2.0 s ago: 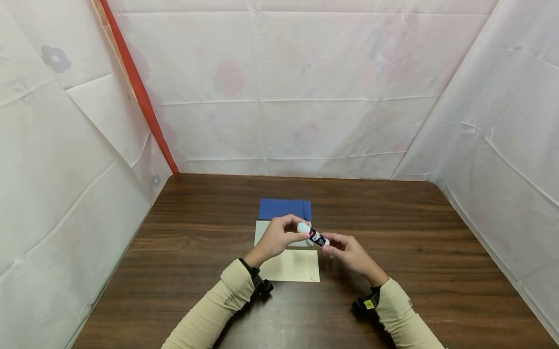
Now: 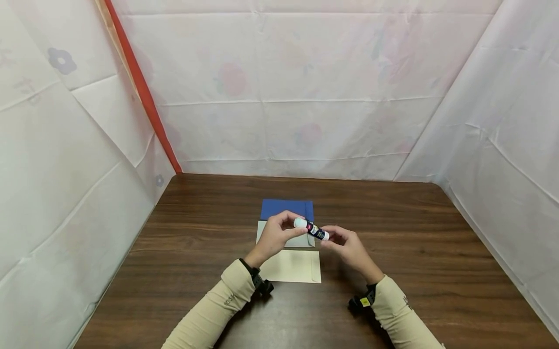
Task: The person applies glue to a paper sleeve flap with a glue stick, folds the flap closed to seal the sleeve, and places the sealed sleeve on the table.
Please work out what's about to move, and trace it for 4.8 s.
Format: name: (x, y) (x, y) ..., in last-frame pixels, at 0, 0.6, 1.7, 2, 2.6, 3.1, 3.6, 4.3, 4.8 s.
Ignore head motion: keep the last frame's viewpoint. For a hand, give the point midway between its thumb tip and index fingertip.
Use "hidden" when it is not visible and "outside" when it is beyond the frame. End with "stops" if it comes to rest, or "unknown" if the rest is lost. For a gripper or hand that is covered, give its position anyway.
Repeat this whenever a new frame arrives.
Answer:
glue stick: (313, 230) (313, 232) (313, 231) (312, 232) (312, 231) (311, 230) (313, 230) (315, 231) (325, 227)
right hand: (313, 239) (316, 244) (315, 241) (314, 241) (313, 239) (313, 236) (310, 234) (308, 233) (319, 228)

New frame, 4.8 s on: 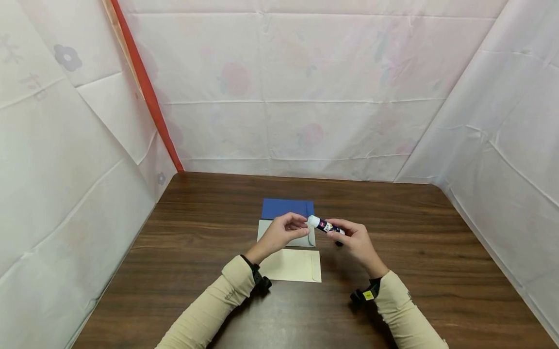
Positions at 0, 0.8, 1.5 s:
glue stick: (327, 227) (337, 220) (346, 216)
left hand: (301, 228) (312, 225) (324, 226)
right hand: (320, 228) (331, 222) (340, 219)

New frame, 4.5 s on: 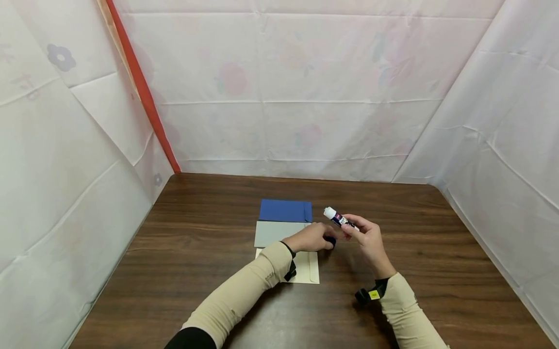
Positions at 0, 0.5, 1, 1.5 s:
blue glue stick cap: (330, 241) (330, 236) (324, 231) (317, 226)
left hand: (329, 244) (329, 239) (322, 232) (314, 227)

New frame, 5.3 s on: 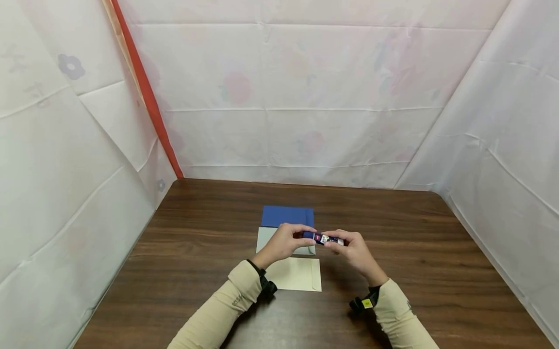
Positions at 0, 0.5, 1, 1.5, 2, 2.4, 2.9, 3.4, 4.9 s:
glue stick: (327, 239) (324, 237) (324, 237) (323, 237) (322, 237) (322, 238) (321, 239) (324, 238) (346, 237)
blue glue stick cap: (308, 236) (306, 233) (308, 233) (305, 232) (305, 231) (306, 231) (308, 232) (311, 232) (334, 231)
left hand: (310, 239) (307, 235) (302, 234) (301, 234) (300, 232) (300, 232) (301, 233) (300, 231) (285, 231)
right hand: (316, 241) (315, 239) (315, 238) (313, 238) (310, 241) (309, 241) (308, 242) (312, 241) (337, 238)

